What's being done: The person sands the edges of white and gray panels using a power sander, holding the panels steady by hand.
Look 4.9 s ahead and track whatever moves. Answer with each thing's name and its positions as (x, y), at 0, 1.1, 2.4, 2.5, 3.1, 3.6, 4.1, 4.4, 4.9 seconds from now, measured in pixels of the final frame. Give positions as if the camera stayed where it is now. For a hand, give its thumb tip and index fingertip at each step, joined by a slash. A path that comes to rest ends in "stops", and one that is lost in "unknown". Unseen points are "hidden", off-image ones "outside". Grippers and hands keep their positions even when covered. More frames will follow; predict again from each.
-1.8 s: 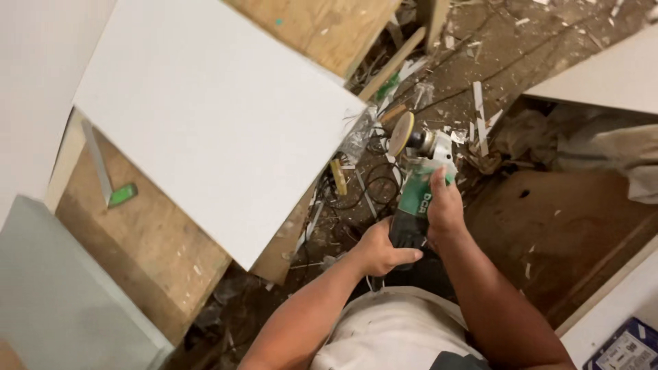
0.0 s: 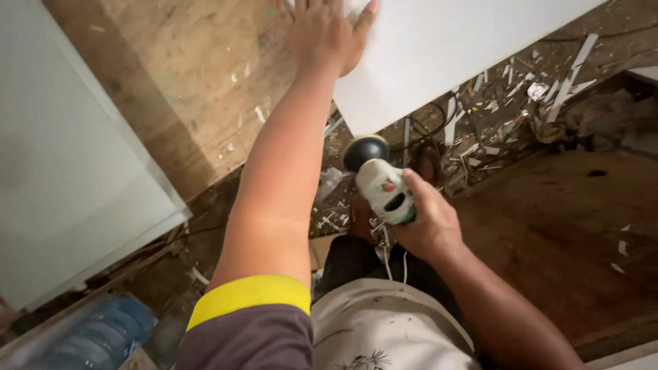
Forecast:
green and silver power sander: (387, 193) (646, 52) (359, 194) (350, 204) (414, 161) (638, 52) outside outside (437, 155)
white rectangular panel: (437, 36) outside (410, 43) (411, 41) outside outside outside outside (417, 43)
left hand: (376, 1)/outside (366, 20)/outside (374, 11)/outside (376, 10)/outside (374, 10)/outside (374, 25)/outside (377, 17)/outside (368, 24)/outside (366, 18)/outside
right hand: (393, 225)/(404, 172) (596, 89)/outside (371, 230)/(374, 179) (364, 233)/(371, 183) (416, 191)/(441, 142) (589, 92)/outside outside (612, 75)/outside (424, 188)/(466, 137)

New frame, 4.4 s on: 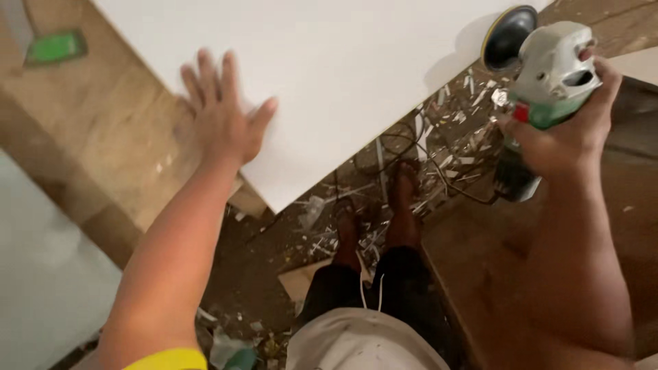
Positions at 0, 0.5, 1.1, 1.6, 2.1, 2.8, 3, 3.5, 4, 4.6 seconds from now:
green and silver power sander: (545, 90) (361, 210) (304, 253) (345, 219) (441, 155) (620, 64) (598, 70) (466, 149) (300, 256) (381, 197)
white rectangular panel: (319, 57) (331, 105) (323, 104) (315, 77) (293, 9) outside outside (319, 91) (329, 115) (293, 25)
left hand: (275, 99)/(226, 52) (271, 96)/(235, 62) (276, 92)/(241, 59) (274, 93)/(233, 49) (273, 108)/(227, 61) (267, 104)/(220, 60) (270, 105)/(224, 59) (275, 103)/(228, 58) (282, 101)/(238, 62) (281, 108)/(235, 60)
right hand: (510, 119)/(585, 64) (355, 241)/(383, 192) (312, 285)/(322, 232) (351, 252)/(366, 199) (432, 186)/(473, 135) (572, 87)/outside (558, 95)/(643, 37) (443, 176)/(493, 136) (320, 282)/(314, 241) (382, 230)/(404, 180)

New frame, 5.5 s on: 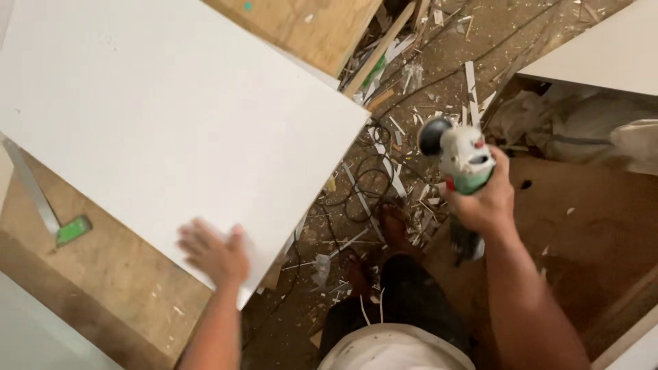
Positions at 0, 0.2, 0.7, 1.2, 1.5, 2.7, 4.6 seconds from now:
green and silver power sander: (465, 173) (482, 186) (524, 166) (531, 157) (530, 169) (472, 242) (283, 301)
white rectangular panel: (175, 118) (171, 131) (174, 139) (140, 182) (122, 203) (174, 127) (259, 207)
left hand: (241, 225)/(195, 216) (309, 192)/(259, 178) (281, 224)/(297, 218) (212, 274)/(225, 257) (207, 284)/(214, 292) (35, 253)/(42, 229) (186, 207)/(156, 216)
right hand: (442, 188)/(485, 147) (456, 200)/(498, 165) (498, 187)/(554, 149) (508, 189)/(548, 142) (504, 199)/(556, 144) (443, 258)/(493, 225) (299, 312)/(286, 284)

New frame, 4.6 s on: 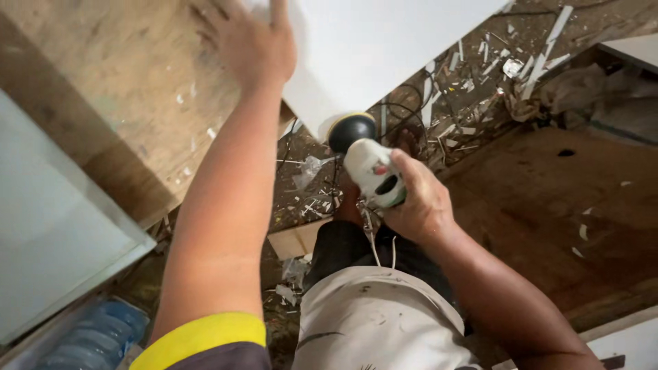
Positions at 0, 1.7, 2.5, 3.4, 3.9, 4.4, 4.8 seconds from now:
green and silver power sander: (374, 175) (358, 183) (620, 27) (320, 207) (387, 166) (351, 189) (453, 119)
white rectangular panel: (375, 41) (369, 46) (343, 14) (363, 54) (369, 60) (366, 58) (351, 55)
left hand: outside (282, 3)/(270, 6) outside (281, 5)/outside (269, 40)/(272, 35) (261, 37)/(273, 43) outside
right hand: (382, 194)/(398, 154) (364, 212)/(380, 159) (578, 35)/outside (337, 227)/(339, 185) (379, 198)/(412, 153) (362, 211)/(372, 171) (435, 147)/(485, 108)

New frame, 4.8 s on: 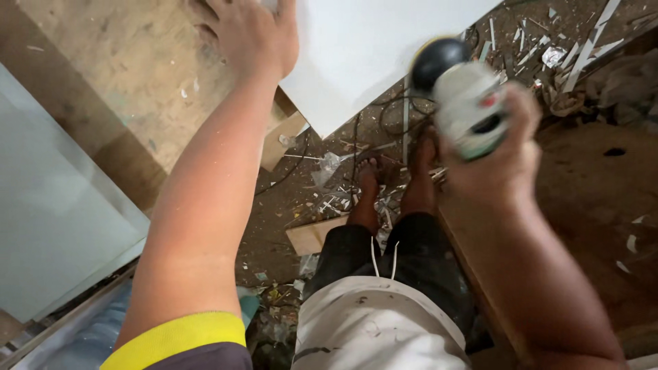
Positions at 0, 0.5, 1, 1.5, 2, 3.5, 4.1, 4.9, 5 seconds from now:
green and silver power sander: (469, 109) (549, 70) (421, 129) outside outside (479, 93) outside outside outside
white rectangular panel: (360, 41) (364, 43) outside outside outside outside outside outside outside
right hand: (448, 140)/(505, 95) (512, 93)/(587, 47) (432, 163)/(450, 103) outside outside (494, 139)/(519, 54) outside outside outside

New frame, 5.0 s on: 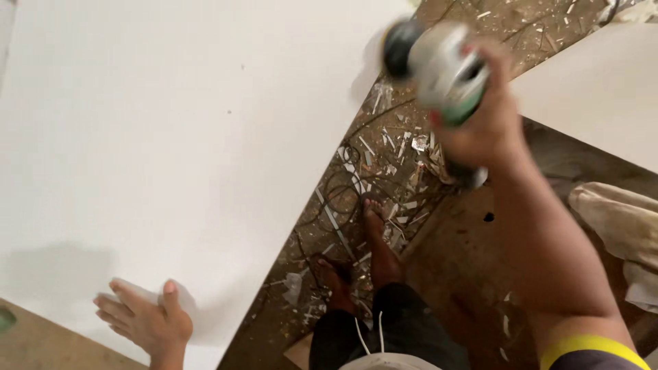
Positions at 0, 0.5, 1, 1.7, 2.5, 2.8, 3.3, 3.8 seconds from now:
green and silver power sander: (450, 84) (456, 87) (353, 229) (330, 263) (497, 48) (488, 143) (503, 191) (528, 201)
white rectangular panel: (180, 139) (176, 139) (172, 220) (161, 187) (179, 135) (183, 178) (222, 198) (164, 207)
left hand: (166, 283)/(108, 284) (169, 284)/(114, 282) (174, 281)/(116, 281) (170, 293)/(113, 284) (159, 282)/(111, 289) (230, 272)/(187, 288) (278, 277)/(286, 253) (213, 326)/(222, 294)
right hand: (434, 117)/(466, 54) (443, 105)/(480, 56) (355, 256)/(366, 215) (353, 291)/(343, 240) (472, 84)/(524, 14) (492, 134)/(496, 113) (483, 206)/(520, 160) (499, 217)/(549, 171)

